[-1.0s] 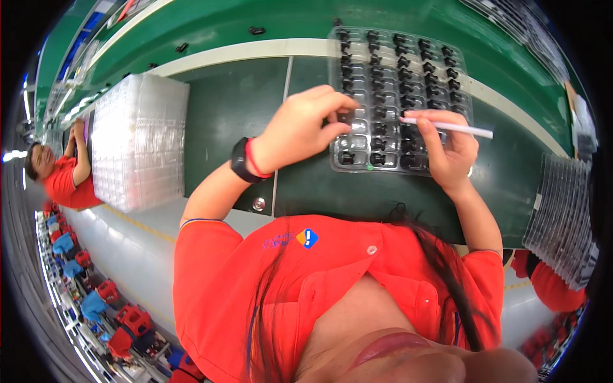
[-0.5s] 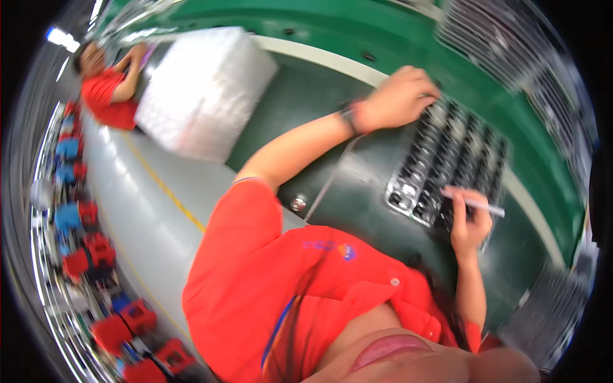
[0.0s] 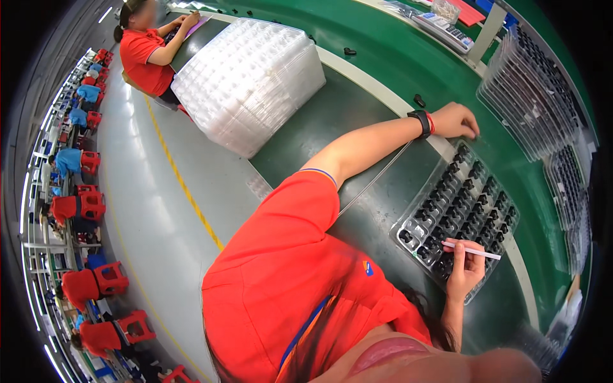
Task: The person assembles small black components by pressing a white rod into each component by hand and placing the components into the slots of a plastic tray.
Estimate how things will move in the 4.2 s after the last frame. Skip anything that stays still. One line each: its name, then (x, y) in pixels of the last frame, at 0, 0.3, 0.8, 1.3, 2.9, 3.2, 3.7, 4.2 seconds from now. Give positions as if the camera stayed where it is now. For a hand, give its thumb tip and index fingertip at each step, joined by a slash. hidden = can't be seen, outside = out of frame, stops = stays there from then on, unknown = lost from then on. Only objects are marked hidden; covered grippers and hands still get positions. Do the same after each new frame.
white rod: (471, 250) (477, 256) (463, 249) (461, 249) (526, 222) (517, 275) (482, 279) (487, 279)
small black component: (473, 146) (473, 148) (444, 222) (443, 223) hidden hidden hidden hidden
small black component: (420, 100) (420, 100) (420, 100) (420, 100) (455, 135) (436, 133) (404, 130) hidden
left hand: (474, 138)/(479, 135) (472, 157)/(476, 147) (440, 231)/(442, 218) (440, 234)/(439, 218) (453, 129)/(472, 130) (431, 121)/(434, 122) (410, 174)/(417, 164) (436, 163)/(441, 157)
right hand: (461, 245)/(461, 243) (464, 247)/(464, 244) (453, 235)/(457, 231) (450, 235)/(454, 231) (512, 224)/(509, 208) (508, 274)/(512, 269) (478, 277)/(480, 273) (485, 278)/(490, 269)

